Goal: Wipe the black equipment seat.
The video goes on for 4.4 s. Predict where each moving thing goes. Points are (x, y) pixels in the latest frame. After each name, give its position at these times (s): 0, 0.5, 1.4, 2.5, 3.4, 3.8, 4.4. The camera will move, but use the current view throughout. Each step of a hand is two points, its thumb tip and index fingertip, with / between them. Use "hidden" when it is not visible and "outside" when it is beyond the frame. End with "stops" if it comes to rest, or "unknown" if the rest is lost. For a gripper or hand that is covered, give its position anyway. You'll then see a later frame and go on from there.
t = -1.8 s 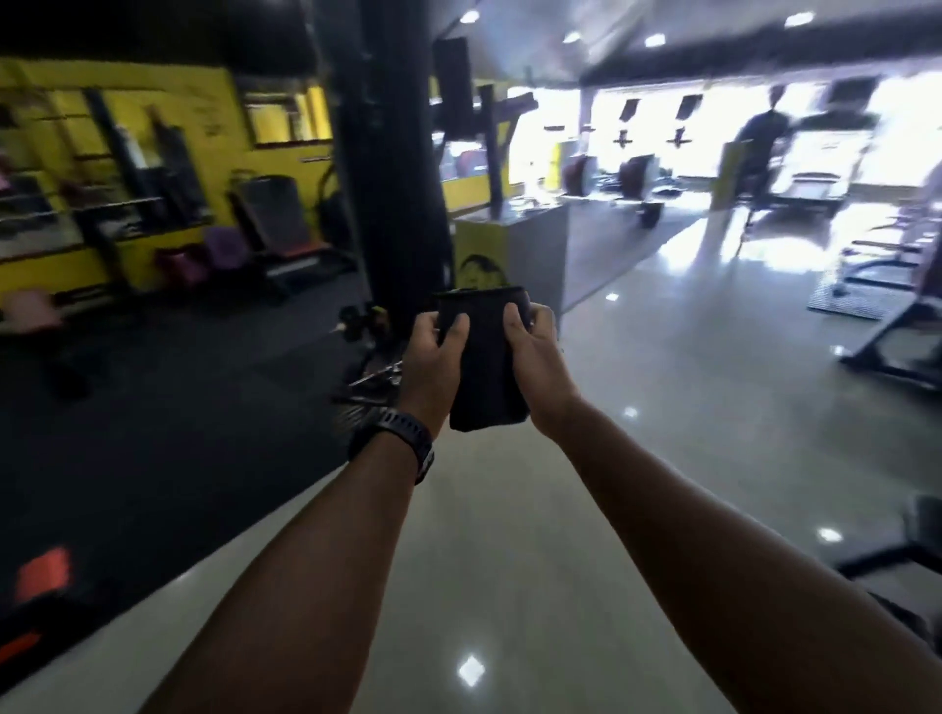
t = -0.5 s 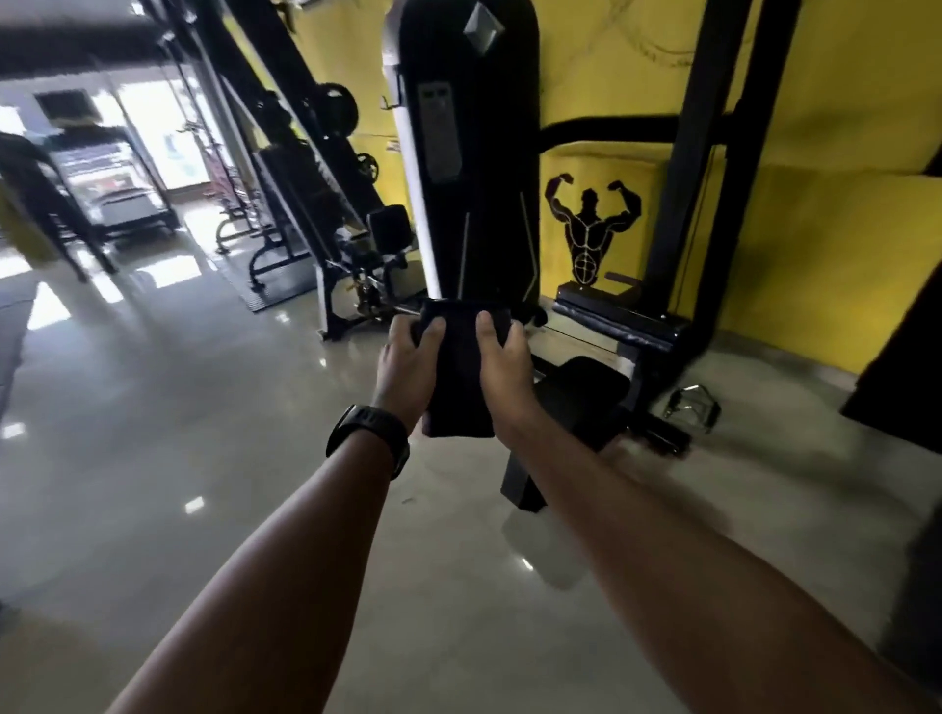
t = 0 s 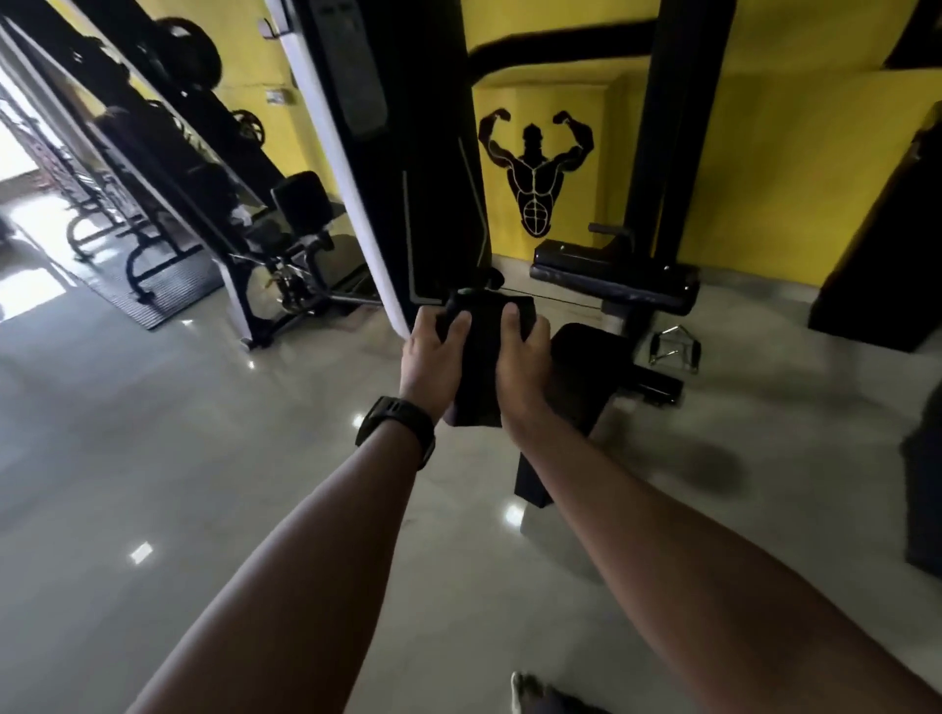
dark folded cleaning cloth: (483, 358) (468, 282) (529, 310) (579, 338) (572, 340) (590, 349) (578, 345)
left hand: (461, 312)/(456, 322) (457, 251)/(458, 256) (532, 296)/(536, 297) (554, 342)/(585, 325) stops
right hand: (513, 306)/(516, 314) (492, 251)/(501, 263) (551, 302)/(556, 314) (570, 329)/(591, 323) (560, 333)/(582, 329) (583, 342)/(607, 341) (570, 336)/(594, 335)

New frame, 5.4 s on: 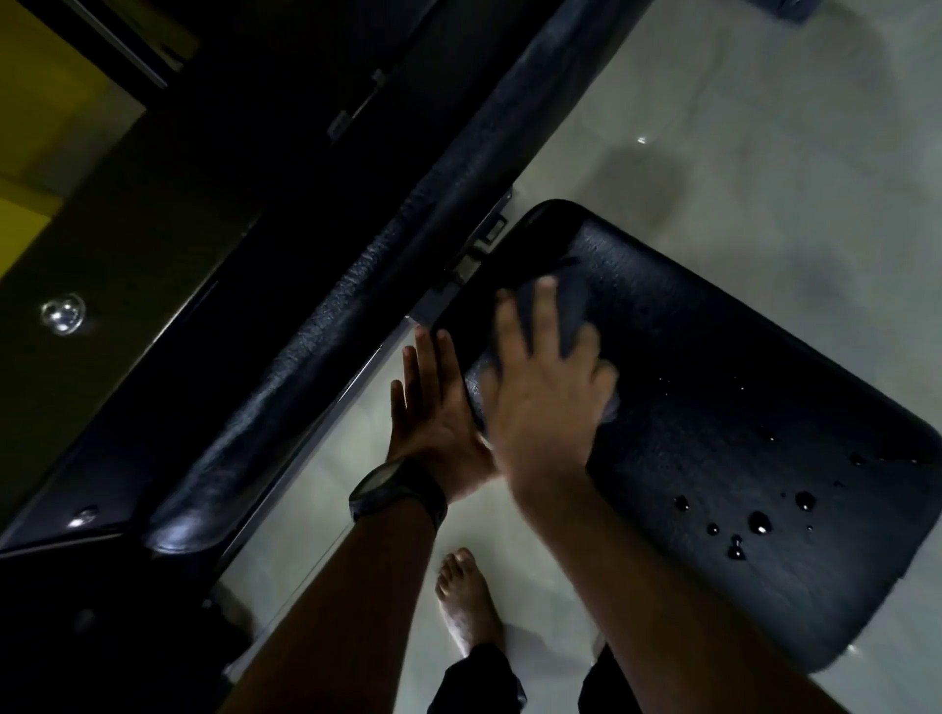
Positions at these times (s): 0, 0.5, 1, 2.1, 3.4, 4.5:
dark folded cleaning cloth: (545, 347) (585, 323) (623, 294) (600, 383) (674, 380) (695, 368)
left hand: (539, 439)/(434, 327) (550, 462)/(426, 328) (551, 467)/(436, 332) (564, 463)/(450, 342) (543, 463)/(456, 356) (519, 435)/(463, 367)
right hand: (483, 363)/(511, 289) (526, 337)/(559, 267) (569, 316)/(607, 245) (537, 408)/(577, 332) (624, 402)/(660, 329) (634, 383)/(687, 319)

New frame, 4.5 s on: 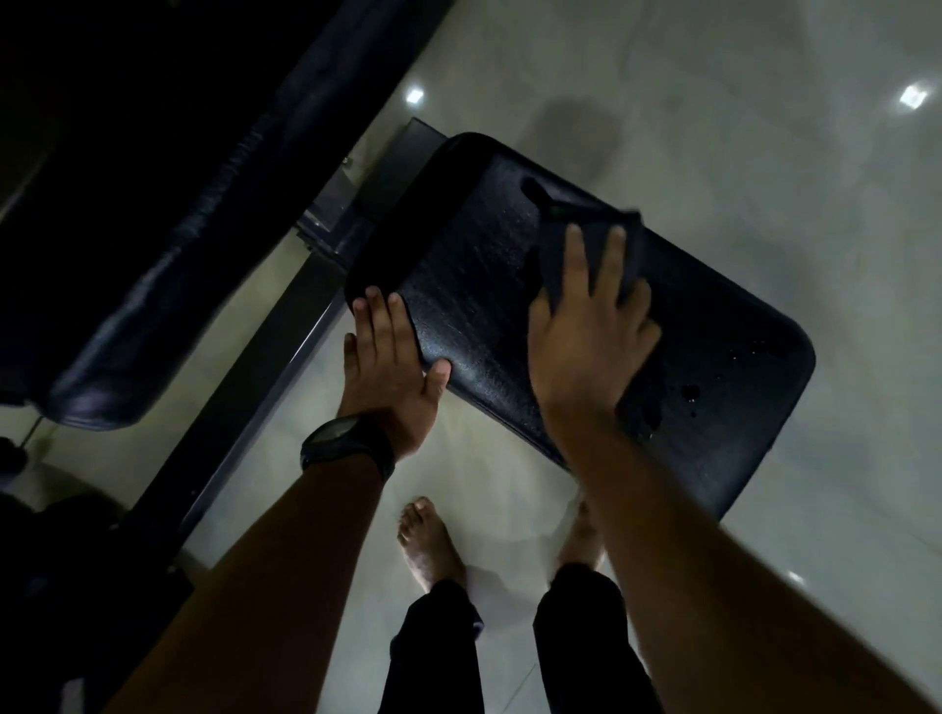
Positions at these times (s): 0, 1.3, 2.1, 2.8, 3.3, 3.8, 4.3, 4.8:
dark folded cleaning cloth: (593, 280) (418, 228) (516, 229) (486, 289) (516, 327) (538, 345) (548, 366) (563, 370)
left hand: (442, 356)/(386, 295) (436, 355)/(385, 295) (439, 353)/(385, 294) (465, 369)/(386, 297) (484, 380)/(397, 310) (499, 390)/(408, 315) (510, 392)/(411, 321) (525, 402)/(430, 331)
right hand: (542, 299)/(583, 234) (394, 271)/(366, 206) (465, 251)/(489, 184) (462, 330)/(443, 261) (492, 378)/(480, 301) (500, 391)/(498, 319) (509, 412)/(516, 344) (522, 411)/(531, 345)

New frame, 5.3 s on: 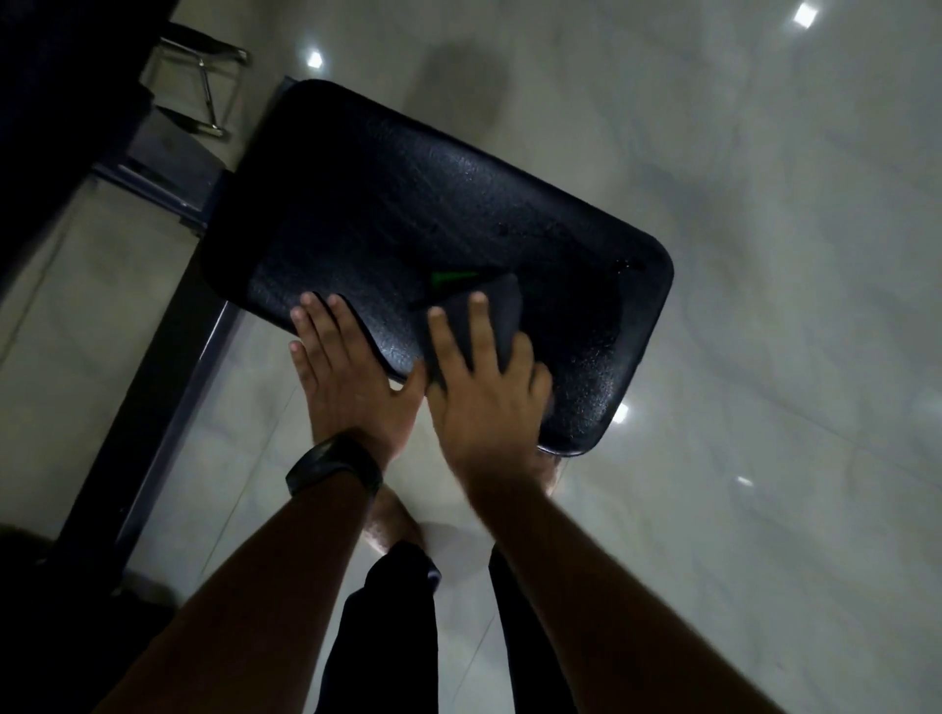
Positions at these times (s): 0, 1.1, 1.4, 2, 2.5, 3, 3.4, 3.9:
dark folded cleaning cloth: (471, 336) (501, 289) (597, 306) (562, 327) (588, 310) (611, 302) (659, 263) (630, 220)
left hand: (422, 353)/(326, 300) (437, 335)/(350, 287) (437, 332)/(352, 282) (437, 320)/(365, 278) (438, 320)/(365, 280) (436, 321)/(368, 274) (438, 318)/(373, 273) (441, 317)/(377, 273)
right hand: (428, 370)/(446, 312) (463, 338)/(467, 270) (546, 322)/(596, 275) (506, 348)/(544, 296) (528, 329)/(572, 278) (548, 316)/(596, 267) (604, 281)/(653, 237) (585, 235)/(622, 186)

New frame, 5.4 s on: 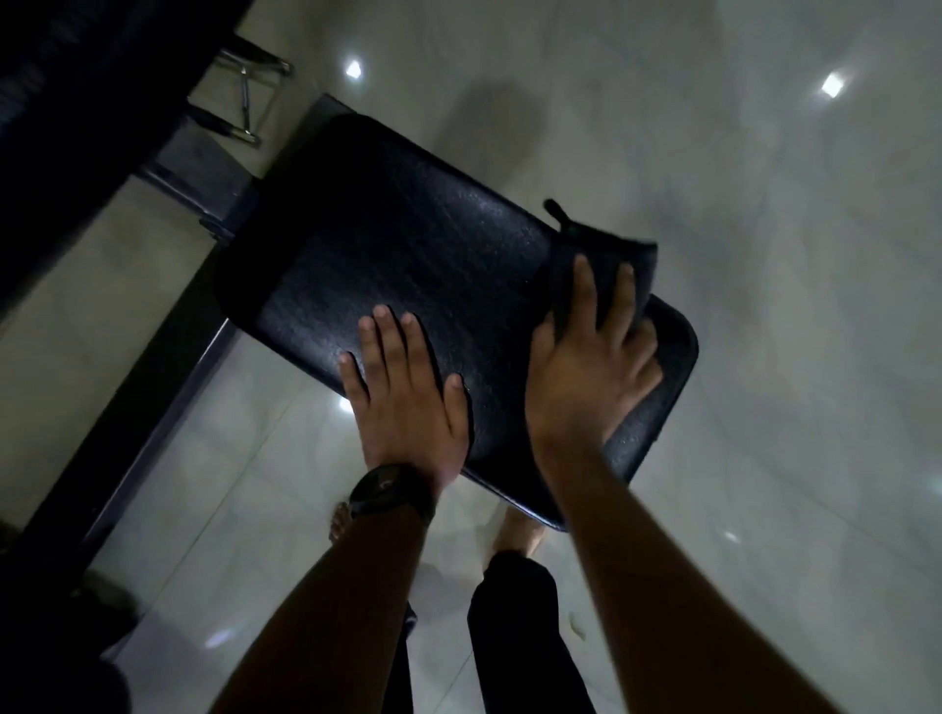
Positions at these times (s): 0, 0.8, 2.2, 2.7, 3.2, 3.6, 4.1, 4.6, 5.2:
dark folded cleaning cloth: (598, 291) (434, 252) (362, 234) (338, 205) (328, 199) (445, 186) (472, 225) (476, 274) (309, 267)
left hand: (447, 370)/(398, 315) (450, 371)/(398, 316) (398, 330)/(322, 280) (391, 329)/(323, 280) (386, 331)/(324, 285) (391, 334)/(322, 282) (382, 329)/(323, 282) (366, 337)/(312, 284) (359, 360)/(302, 309)
right hand: (547, 323)/(587, 271) (422, 307)/(399, 238) (336, 287)/(322, 224) (315, 256)/(295, 193) (320, 255)/(291, 191) (403, 232)/(427, 167) (430, 276)/(450, 213) (425, 316)/(454, 249) (326, 322)/(269, 266)

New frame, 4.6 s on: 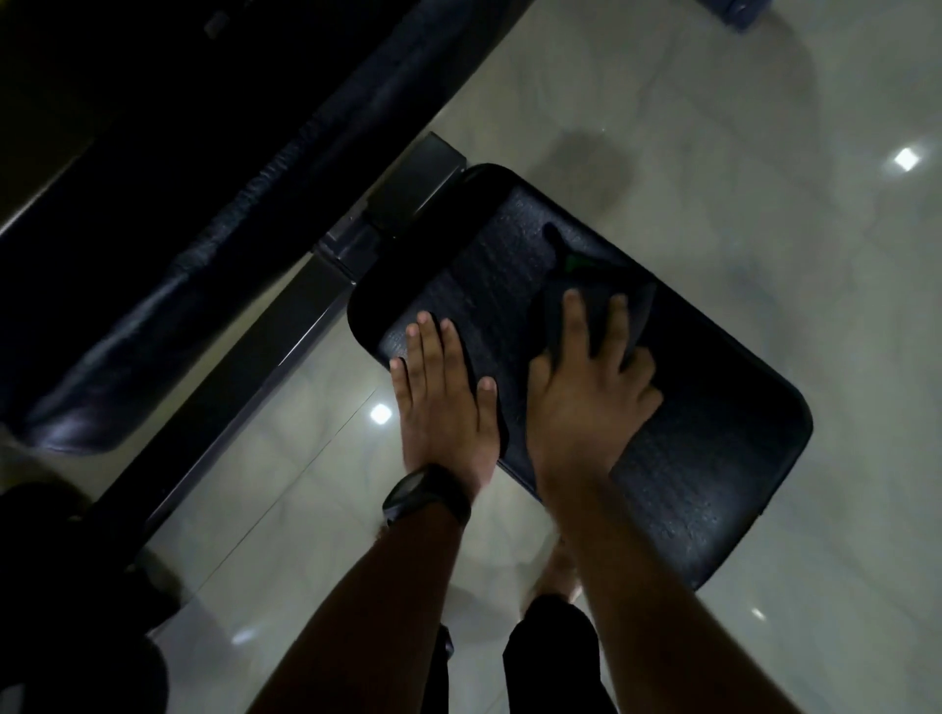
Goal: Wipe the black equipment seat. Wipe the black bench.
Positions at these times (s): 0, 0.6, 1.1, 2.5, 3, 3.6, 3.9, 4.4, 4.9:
dark folded cleaning cloth: (595, 324) (436, 299) (488, 188) (612, 497) hidden hidden hidden hidden hidden
left hand: (480, 372)/(437, 315) (472, 393)/(425, 337) (473, 391)/(424, 337) (605, 391)/(517, 272) unknown
right hand: (537, 358)/(576, 298) (441, 352)/(401, 295) (463, 226)/(472, 155) (783, 383)/(728, 375) unknown

